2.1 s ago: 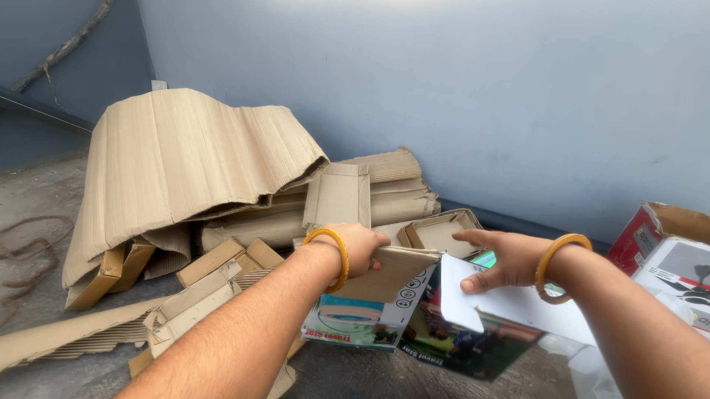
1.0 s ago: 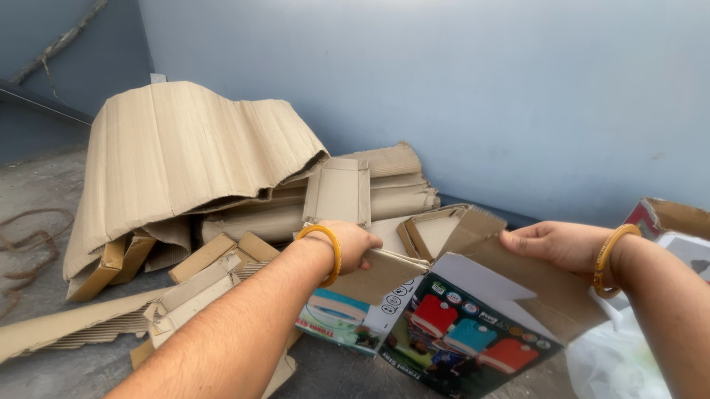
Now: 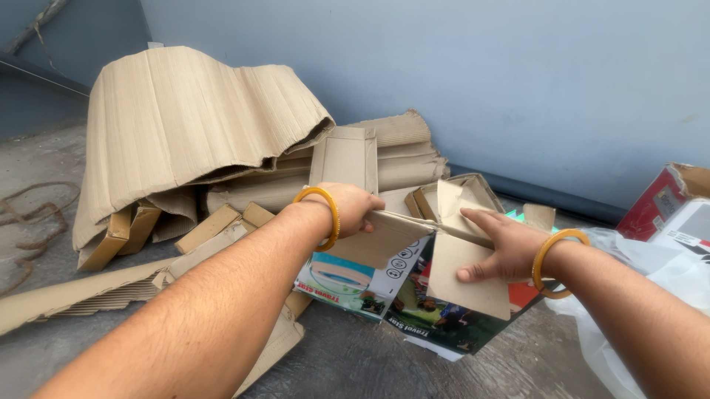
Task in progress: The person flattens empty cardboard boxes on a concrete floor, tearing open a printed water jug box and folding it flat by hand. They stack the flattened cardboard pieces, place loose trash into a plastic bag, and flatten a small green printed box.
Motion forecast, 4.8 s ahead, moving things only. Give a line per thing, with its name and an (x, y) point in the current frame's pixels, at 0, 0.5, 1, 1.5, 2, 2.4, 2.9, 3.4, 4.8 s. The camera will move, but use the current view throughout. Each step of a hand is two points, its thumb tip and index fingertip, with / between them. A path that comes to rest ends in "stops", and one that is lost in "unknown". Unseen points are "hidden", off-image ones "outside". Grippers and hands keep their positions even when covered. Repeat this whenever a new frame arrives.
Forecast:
printed Travel Star water jug box: (422, 275) (418, 280) (415, 274) (448, 217) (448, 193) (444, 193) (435, 198) (458, 210) (419, 166)
left hand: (368, 228)/(377, 215) (372, 231)/(378, 219) (364, 270)/(372, 235) (401, 222)/(404, 216) (422, 209)/(419, 185) (428, 209)/(420, 175) (441, 165)/(435, 171) (426, 165)/(430, 166) (406, 200)/(382, 175)
right hand: (453, 278)/(463, 212) (477, 295)/(470, 250) (473, 268)/(471, 253) (488, 220)/(486, 213) (474, 205)/(474, 195) (457, 207)/(457, 194) (467, 181)/(445, 185) (499, 197)/(512, 186) (462, 246)/(510, 249)

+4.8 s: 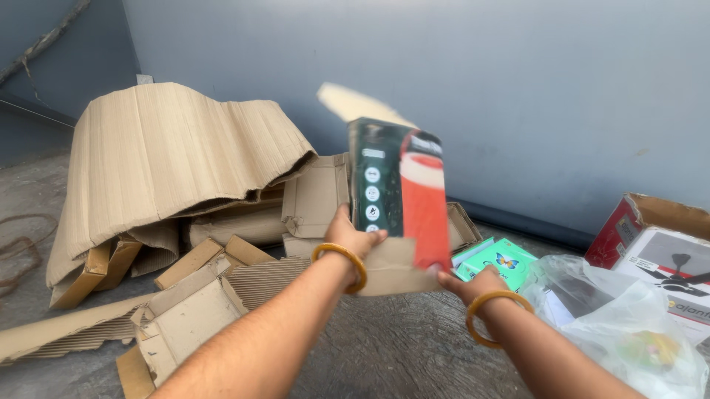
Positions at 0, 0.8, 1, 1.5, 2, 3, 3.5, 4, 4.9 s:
printed Travel Star water jug box: (397, 199) (420, 279) (420, 283) (414, 232) (406, 236) (412, 332) (387, 344) (397, 338) (424, 339)
left hand: (385, 233)/(362, 209) (364, 281)/(386, 262) (373, 283)/(387, 265) (375, 275)/(367, 252) (396, 273)/(373, 241) (363, 377)/(397, 309) (342, 378)/(386, 301) (334, 369)/(365, 286) (331, 278)/(297, 290)
right hand: (440, 275)/(486, 276) (468, 269)/(477, 260) (470, 263)/(480, 249) (481, 257)/(483, 245) (440, 254)/(445, 239) (476, 342)/(435, 301) (383, 340)/(373, 279) (400, 303)/(392, 280) (456, 289)/(461, 274)

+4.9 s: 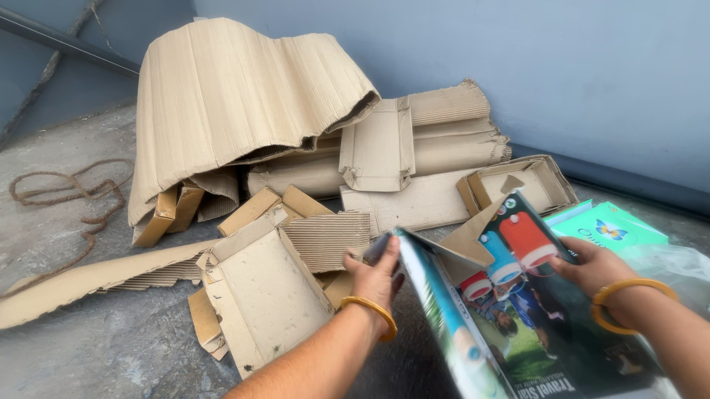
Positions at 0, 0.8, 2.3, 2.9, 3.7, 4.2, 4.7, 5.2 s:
printed Travel Star water jug box: (505, 316) (507, 316) (499, 349) (505, 352) (507, 338) (506, 339) (495, 335) (508, 326)
left hand: (397, 240)/(357, 248) (400, 267)/(419, 245) (403, 330)/(415, 316) (404, 332)/(415, 332) (414, 357)/(428, 338) (400, 353)/(388, 337) (400, 331)/(398, 353) (444, 352)/(441, 364)
right hand: (549, 260)/(555, 242) (564, 262)/(571, 245) (480, 335)/(473, 301) (475, 343)/(465, 309) (422, 386)/(420, 340) (416, 377)/(429, 340) (402, 361)/(430, 354) (440, 347)/(451, 330)

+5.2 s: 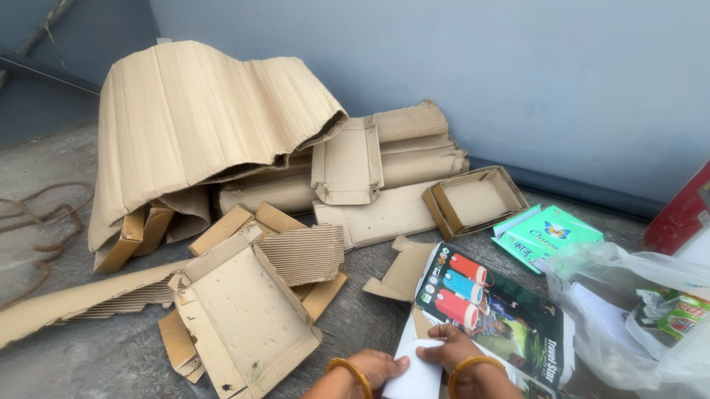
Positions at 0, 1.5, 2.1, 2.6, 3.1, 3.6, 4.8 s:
printed Travel Star water jug box: (477, 321) (449, 243) (398, 239) (402, 252) (401, 272) (432, 279) (406, 278)
left hand: (421, 351)/(419, 364) (457, 274)/(444, 266) (413, 294)/(400, 280) (428, 306)/(415, 294) (400, 312)/(398, 318) (377, 354)/(323, 322) (341, 300)/(332, 297)
right hand: (417, 348)/(427, 333) (574, 306)/(599, 278) (485, 319)/(489, 305) (477, 323)/(471, 316) (487, 330)/(484, 329) (515, 340)/(512, 343) (489, 335)/(497, 334)

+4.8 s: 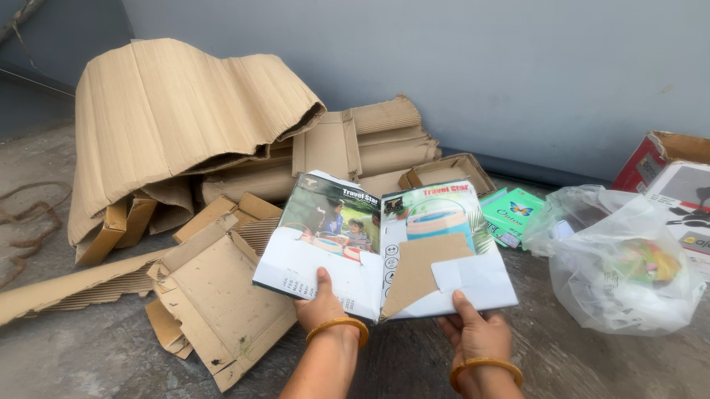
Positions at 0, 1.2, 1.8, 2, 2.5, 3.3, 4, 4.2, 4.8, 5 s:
printed Travel Star water jug box: (383, 249) (420, 230) (417, 231) (420, 232) (420, 238) (412, 251) (421, 245) (411, 247) (422, 249) (410, 251)
left hand: (323, 272)/(314, 271) (399, 286)/(411, 231) (408, 297)/(410, 233) (435, 305)/(418, 235) (447, 329)/(429, 251) (427, 269)/(436, 178) (418, 258)/(415, 219) (426, 256)/(411, 215) (403, 263)/(401, 223) (362, 263)/(361, 229)
right hand: (459, 295)/(467, 297) (415, 285)/(433, 259) (412, 269)/(433, 231) (415, 261)/(440, 226) (438, 251)/(453, 248) (447, 248)/(450, 226) (468, 276)/(484, 259) (459, 283)/(470, 271) (466, 261)/(474, 237) (477, 262)/(484, 241)

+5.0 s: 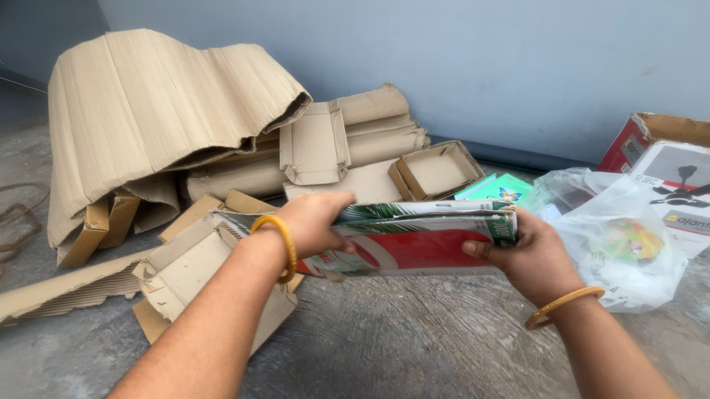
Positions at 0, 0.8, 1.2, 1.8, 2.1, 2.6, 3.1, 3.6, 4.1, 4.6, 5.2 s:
printed Travel Star water jug box: (399, 238) (397, 209) (435, 259) (504, 251) (523, 223) (469, 225) (496, 224) (504, 254) (469, 285) (466, 289) (456, 246)
left hand: (352, 252)/(349, 218) (355, 200)/(351, 202) (423, 251)/(423, 248) (322, 197)/(334, 194) (320, 218)/(340, 189) (444, 265)/(395, 198) (413, 268)/(391, 192) (372, 227)/(377, 222) (393, 214)/(405, 208) (407, 270)/(412, 242) (382, 236)/(346, 222)
right hand: (466, 246)/(473, 225) (484, 273)/(520, 153) (424, 276)/(437, 218) (484, 250)/(482, 221) (509, 246)/(493, 211) (456, 250)/(465, 211) (467, 250)/(454, 211) (467, 257)/(453, 228) (469, 253)/(461, 237) (469, 255)/(467, 242) (450, 266)/(448, 238)

